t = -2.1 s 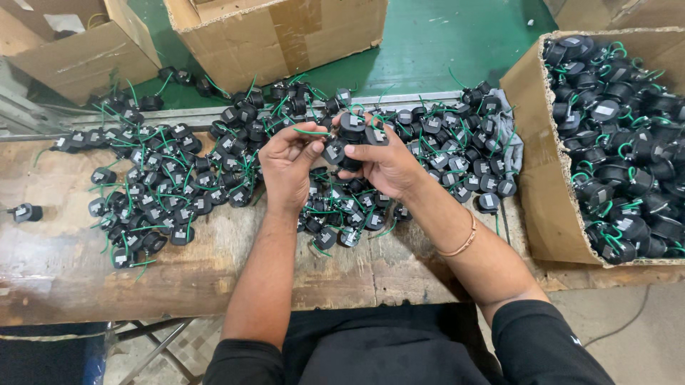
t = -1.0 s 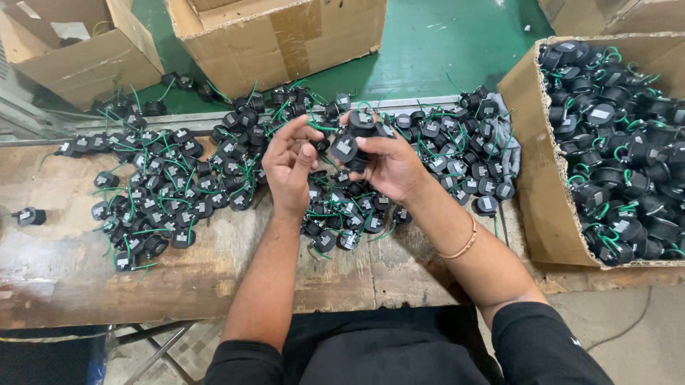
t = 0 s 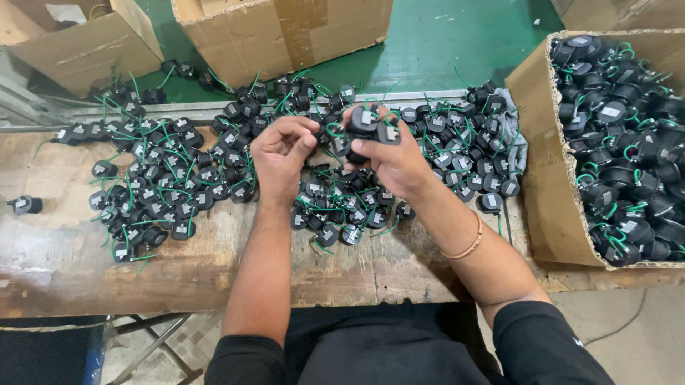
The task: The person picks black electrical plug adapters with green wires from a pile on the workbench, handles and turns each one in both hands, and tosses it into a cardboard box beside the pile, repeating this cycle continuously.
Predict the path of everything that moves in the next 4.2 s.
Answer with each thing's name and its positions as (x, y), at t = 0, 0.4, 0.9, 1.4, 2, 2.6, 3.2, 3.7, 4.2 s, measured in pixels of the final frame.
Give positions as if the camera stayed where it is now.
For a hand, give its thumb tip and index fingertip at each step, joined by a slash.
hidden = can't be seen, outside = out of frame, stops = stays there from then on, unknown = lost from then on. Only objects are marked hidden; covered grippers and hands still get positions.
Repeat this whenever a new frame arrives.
bunch of black adapters with green wires: (366, 133) (397, 101) (400, 100) (351, 132) (340, 144) (356, 133) (400, 99) (667, 59) outside
black adapter with green wire: hidden (305, 149) (298, 140) (322, 163) (320, 160) (333, 147) hidden hidden hidden
left hand: (314, 137)/(309, 135) (292, 150)/(305, 143) (288, 129)/(291, 120) (314, 138)/(313, 134) (296, 131)/(294, 124) (322, 140)/(315, 135) (313, 134)/(304, 124) (313, 133)/(309, 126) (307, 132)/(303, 125)
right hand: (357, 145)/(356, 114) (409, 98)/(402, 76) (415, 95)/(412, 77) (345, 149)/(344, 110) (337, 163)/(333, 122) (338, 160)/(354, 113) (389, 119)/(409, 76) outside outside

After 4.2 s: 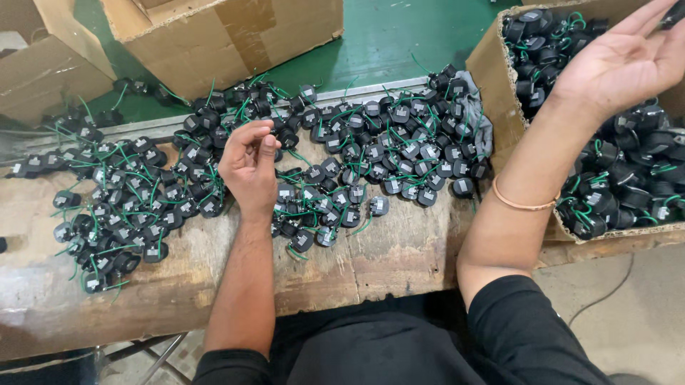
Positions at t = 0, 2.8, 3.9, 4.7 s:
left hand: (272, 136)/(267, 130) (269, 163)/(268, 159) (289, 157)/(286, 150) (299, 153)/(290, 148)
right hand: outside (543, 314)/(498, 267) (308, 182)/(298, 159) (302, 178)/(301, 150)

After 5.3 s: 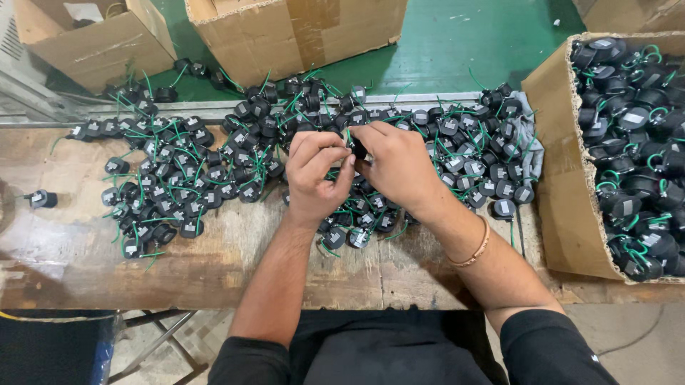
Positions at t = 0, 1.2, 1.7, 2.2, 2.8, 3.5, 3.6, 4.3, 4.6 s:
black adapter with green wire: (359, 149) (360, 152) (381, 135) (382, 127) (404, 118) hidden hidden hidden hidden
black adapter with green wire: hidden hidden hidden hidden hidden (341, 163) (342, 157) (351, 148) (348, 156)
left hand: (349, 157)/(346, 153) (351, 161)/(343, 159) (329, 167)/(324, 163) (251, 128)/(228, 107) (292, 127)/(293, 121) (315, 143)/(316, 138) (311, 141)/(312, 134) (341, 149)/(332, 140) (339, 146)/(323, 141)
right hand: (357, 162)/(352, 131) (350, 168)/(352, 137) (353, 159)/(363, 126) (373, 148)/(374, 102) (395, 131)/(376, 112) (345, 187)/(329, 152) (346, 182)/(334, 150) (350, 160)/(352, 135) (345, 171)/(346, 143)

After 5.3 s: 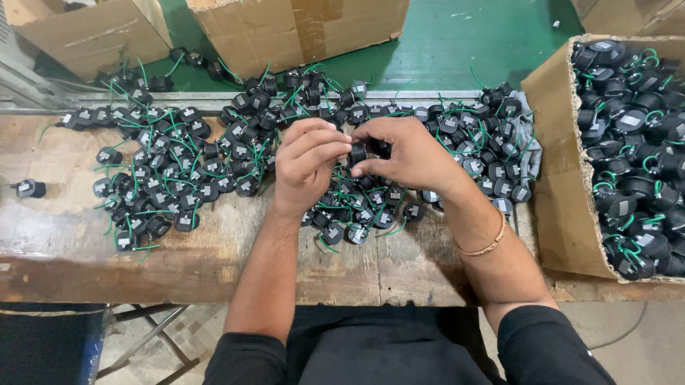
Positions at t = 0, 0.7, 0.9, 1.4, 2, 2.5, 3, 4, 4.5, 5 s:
black adapter with green wire: (359, 154) (363, 155) (364, 155) (360, 168) (376, 179) (368, 167) (372, 168) stops
left hand: (344, 151)/(347, 145) (345, 158)/(348, 153) (345, 157)/(349, 153) (313, 155)/(308, 151) (312, 134)/(303, 121) (356, 168)/(357, 159) (359, 175)/(359, 167) (367, 185)/(366, 172) (360, 173)/(362, 166) (369, 181)/(366, 168)
right hand: (352, 176)/(354, 140) (359, 179)/(362, 144) (359, 178)/(358, 143) (368, 182)/(353, 156) (392, 190)/(368, 164) (371, 180)/(365, 161) (372, 183)/(370, 164) (378, 190)/(374, 168) (376, 188)/(370, 170) (377, 185)/(368, 168)

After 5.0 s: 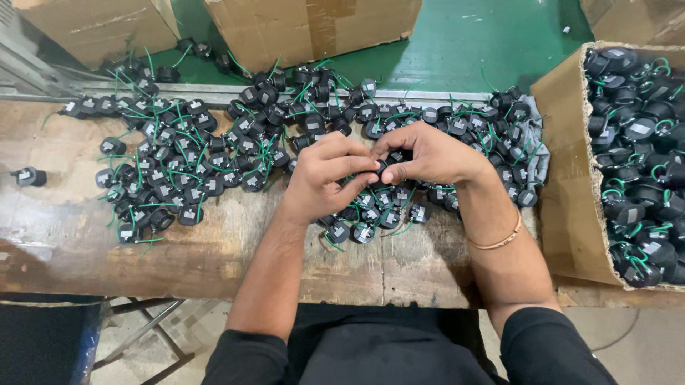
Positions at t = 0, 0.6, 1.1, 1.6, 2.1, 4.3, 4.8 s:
black adapter with green wire: hidden hidden hidden hidden hidden (337, 126) (349, 160)
left hand: (376, 180)/(373, 166) (368, 169)/(367, 162) (367, 172)/(366, 163) (370, 165)/(365, 158) (368, 167)/(362, 160) (340, 135)/(341, 110) (345, 138)/(341, 124)
right hand: (383, 184)/(374, 166) (382, 184)/(375, 163) (378, 182)/(372, 163) (377, 181)/(375, 161) (377, 189)/(375, 166) outside (359, 175)/(342, 120)

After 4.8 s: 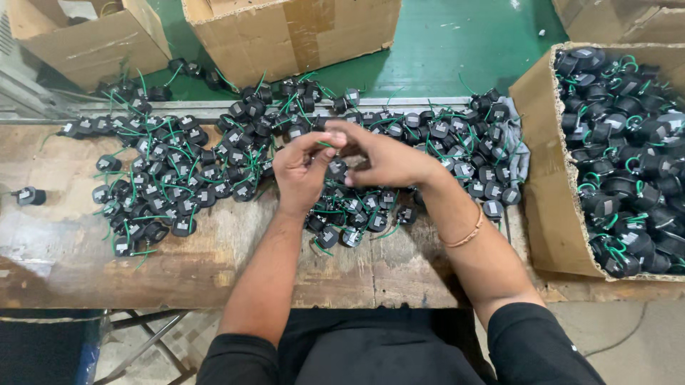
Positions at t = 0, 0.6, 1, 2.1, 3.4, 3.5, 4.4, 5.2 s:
black adapter with green wire: (337, 168) (353, 154) (371, 131) (504, 92) (583, 92) (579, 91) (566, 99) (574, 102)
handful of black adapters with green wires: hidden (248, 110) (248, 110) (248, 110) (248, 110) (248, 110) (251, 108) (256, 158)
left hand: (333, 147)/(328, 134) (345, 157)/(336, 146) (322, 139)/(310, 128) (310, 148)/(306, 139) (347, 139)/(345, 130) (333, 158)/(329, 149) (298, 95)/(267, 84) (264, 167)/(278, 149)
right hand: (349, 182)/(330, 130) (342, 177)/(351, 156) (358, 152)/(362, 129) (468, 107)/(487, 79) (532, 102)/(570, 68) (527, 103)/(564, 69) (519, 117)/(549, 86) (528, 119)/(560, 92)

